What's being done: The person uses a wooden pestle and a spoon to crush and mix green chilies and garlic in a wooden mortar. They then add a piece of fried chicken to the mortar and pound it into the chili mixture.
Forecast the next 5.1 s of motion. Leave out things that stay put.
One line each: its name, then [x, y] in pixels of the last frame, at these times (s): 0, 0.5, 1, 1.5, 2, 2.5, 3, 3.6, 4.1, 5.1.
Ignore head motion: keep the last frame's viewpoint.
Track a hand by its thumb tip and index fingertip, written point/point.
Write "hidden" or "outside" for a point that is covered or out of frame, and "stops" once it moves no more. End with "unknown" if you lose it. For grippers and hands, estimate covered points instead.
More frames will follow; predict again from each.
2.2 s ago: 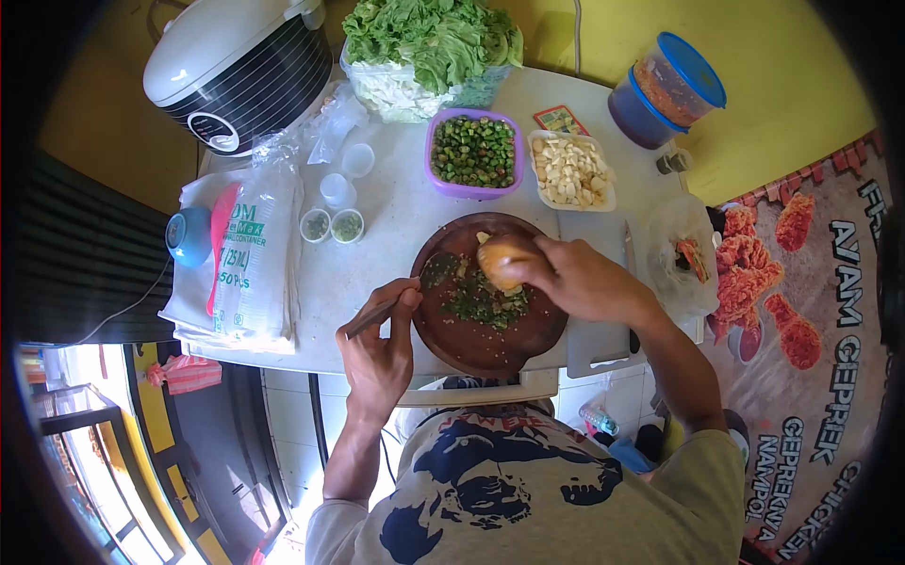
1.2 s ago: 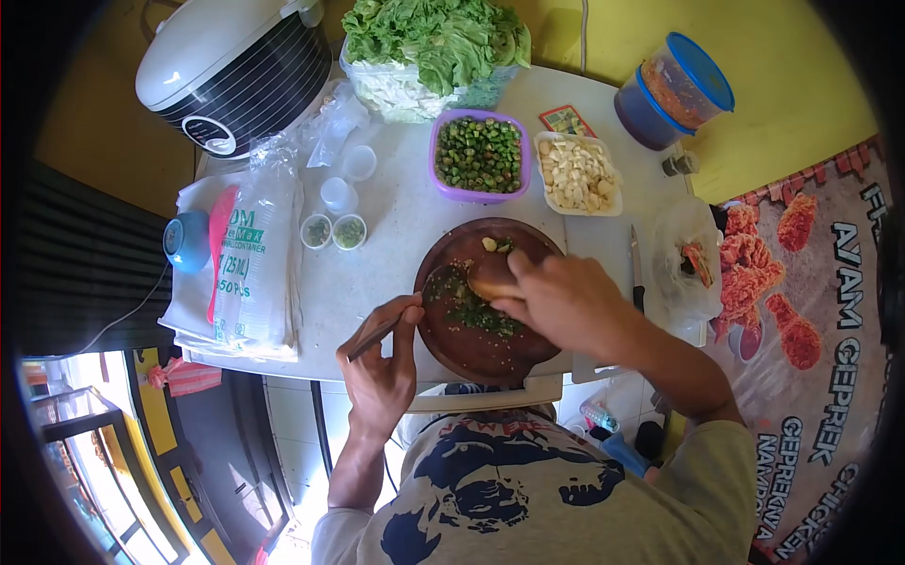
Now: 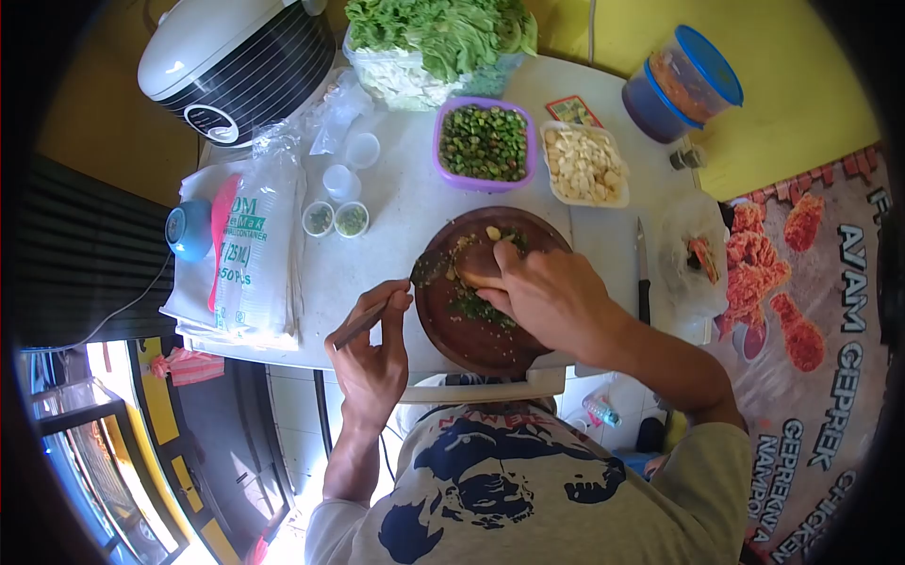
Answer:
wooden pestle: [489, 270] [555, 269] [531, 276] [507, 286] [537, 267] [511, 276] [541, 269] [503, 274] [564, 275] [526, 291]
metal spoon: [392, 298] [439, 302] [438, 302] [435, 304] [397, 309] [409, 308] [423, 310] [433, 303] [410, 300] [455, 323]
left hand: [400, 299]/[401, 286] [445, 299]/[449, 283] [445, 300]/[449, 287] [445, 302]/[445, 287] [410, 306]/[408, 293] [421, 303]/[419, 288] [431, 308]/[429, 290] [444, 303]/[444, 290] [423, 295]/[423, 280] [465, 320]/[465, 305]
right hand: [486, 302]/[513, 259] [562, 259]/[557, 286] [529, 299]/[564, 278] [514, 305]/[541, 286] [536, 280]/[563, 267] [519, 292]/[535, 251] [538, 277]/[565, 263] [511, 305]/[535, 273] [564, 271]/[569, 289] [528, 319]/[554, 285]

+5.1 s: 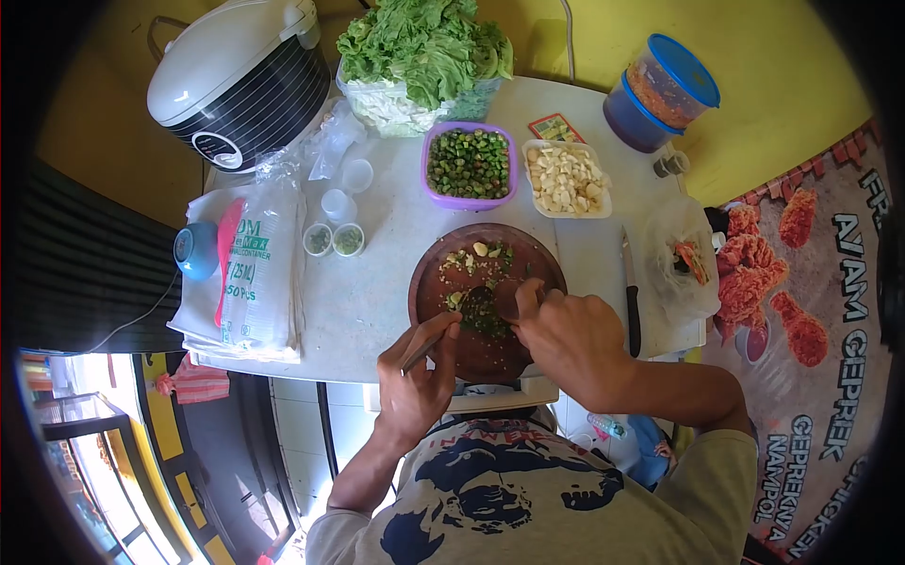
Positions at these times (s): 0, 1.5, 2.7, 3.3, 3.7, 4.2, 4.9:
wooden pestle: [512, 301] [498, 293] [516, 282] [484, 280] [542, 267] [515, 282] [505, 282]
metal spoon: [444, 332] [404, 313] [406, 315] [394, 295] [441, 274] [399, 306] [406, 305]
left hand: [454, 329]/[453, 314] [413, 315]/[412, 301] [420, 318]/[424, 302] [405, 296]/[407, 282] [452, 276]/[457, 262] [410, 304]/[410, 288] [416, 304]/[417, 291]
right hand: [515, 327]/[538, 294] [496, 320]/[525, 292] [507, 288]/[541, 285] [484, 314]/[515, 284] [538, 273]/[555, 281] [504, 305]/[538, 278] [496, 297]/[526, 265]

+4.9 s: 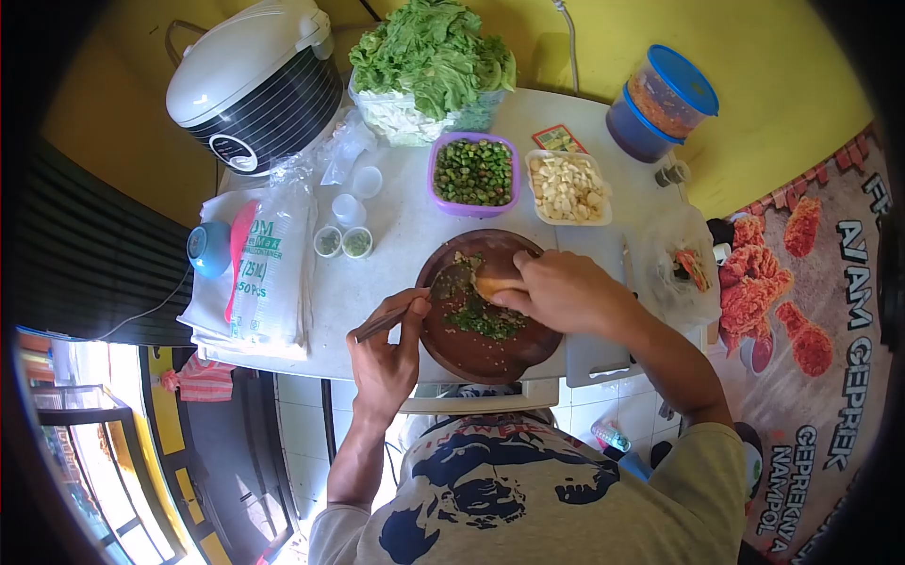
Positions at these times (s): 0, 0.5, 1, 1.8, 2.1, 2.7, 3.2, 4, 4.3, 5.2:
wooden pestle: [506, 285] [543, 265] [480, 278] [540, 283] [499, 302] [499, 282] [527, 287] [549, 291] [550, 295] [494, 296]
metal spoon: [410, 304] [448, 295] [395, 312] [434, 312] [408, 317] [403, 307] [418, 328] [451, 291] [413, 309] [400, 331]
left hand: [420, 303]/[421, 291] [454, 299]/[454, 286] [397, 308]/[402, 300] [435, 313]/[439, 300] [413, 316]/[416, 302] [416, 306]/[415, 294] [430, 329]/[427, 312] [454, 293]/[454, 278] [422, 310]/[421, 296] [409, 334]/[408, 320]
right hand: [497, 300]/[527, 270] [543, 258]/[556, 292] [478, 306]/[511, 280] [532, 280]/[558, 303] [493, 328]/[525, 303] [497, 305]/[526, 279] [517, 307]/[553, 292] [555, 291]/[555, 307] [557, 288]/[559, 312] [491, 322]/[524, 299]

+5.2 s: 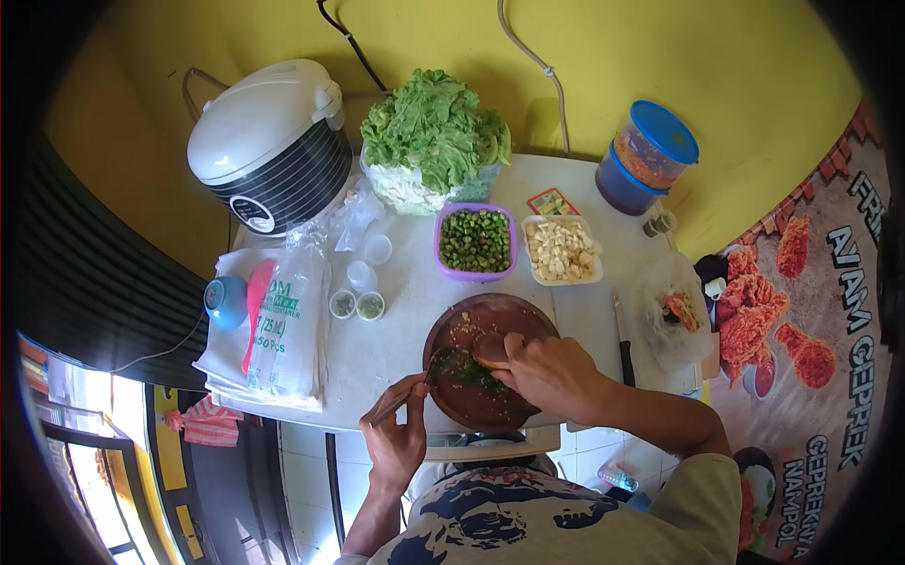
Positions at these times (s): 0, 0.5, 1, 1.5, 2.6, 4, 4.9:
wooden pestle: [496, 353] [508, 358] [481, 395] [507, 402] [494, 366] stops
right hand: [495, 376]/[524, 354] [506, 377]/[535, 358] [479, 418]/[509, 394] [505, 427]/[535, 397] [491, 388]/[521, 368] [486, 395]/[518, 373] [480, 390]/[510, 369]

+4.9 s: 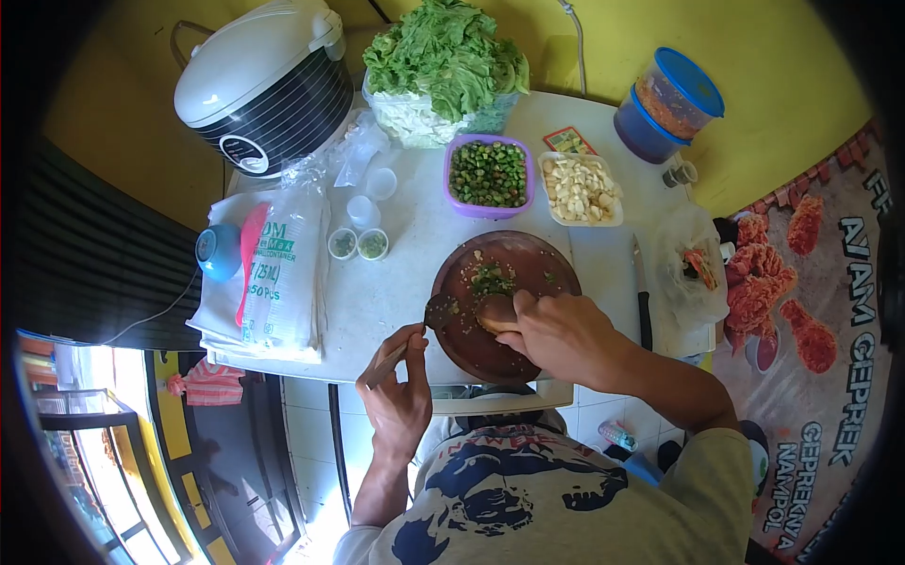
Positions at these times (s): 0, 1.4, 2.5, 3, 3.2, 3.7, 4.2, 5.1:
wooden pestle: [505, 316] [570, 312] [502, 298] [556, 274] [554, 269] [521, 304] [515, 297] [545, 286]
metal spoon: [412, 339] [422, 337] [423, 332] [430, 299] [467, 309] [432, 337] [424, 326] [438, 310]
left hand: [413, 337]/[414, 326] [428, 337]/[428, 325] [433, 333]/[431, 320] [440, 294]/[441, 285] [470, 312]/[471, 297] [439, 339]/[437, 325] [433, 321]/[431, 304] [446, 309]/[446, 295]
right hand: [494, 337]/[526, 315] [575, 289]/[550, 326] [508, 327]/[539, 304] [559, 273]/[564, 290] [555, 254]/[565, 294] [520, 333]/[549, 306] [518, 319]/[547, 293] [546, 277]/[566, 313]

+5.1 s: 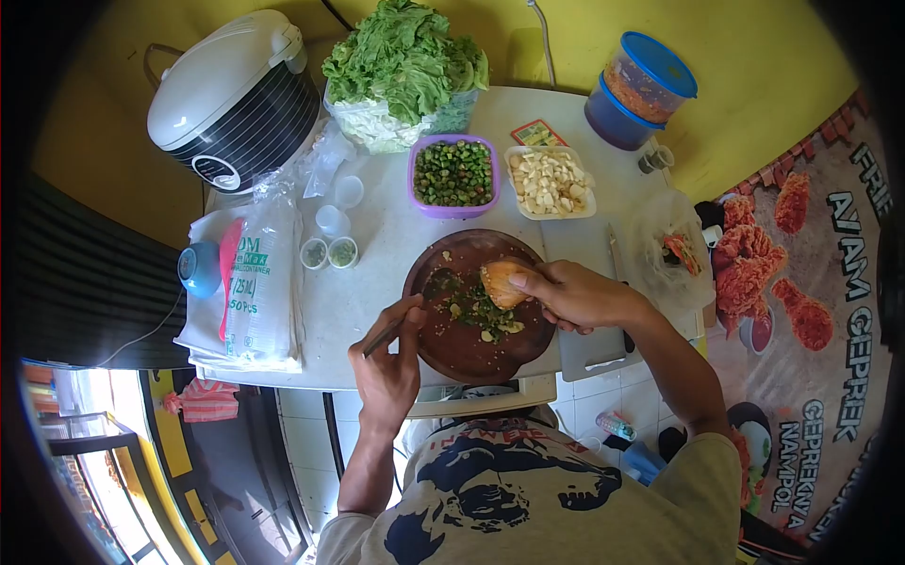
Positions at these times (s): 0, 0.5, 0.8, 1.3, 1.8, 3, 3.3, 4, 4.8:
wooden pestle: [515, 282] [485, 296] [484, 295] [486, 308] [510, 267] [499, 283] [522, 303] [473, 294] [473, 307]
metal spoon: [406, 314] [395, 331] [392, 320] [389, 331] [386, 334] [392, 318] [397, 319] [392, 322] [381, 329]
left hand: [414, 313]/[414, 299] [401, 328]/[400, 313] [400, 321]/[399, 309] [393, 327]/[394, 316] [391, 331]/[393, 320] [401, 319]/[400, 306] [400, 320]/[402, 309] [402, 322]/[400, 309] [388, 328]/[386, 315]
right hand: [513, 273]/[540, 309] [483, 319]/[518, 304] [490, 322]/[520, 299] [490, 338]/[522, 310] [511, 284]/[544, 272] [494, 298]/[531, 279] [520, 319]/[552, 306] [473, 314]/[501, 284] [466, 333]/[495, 302]

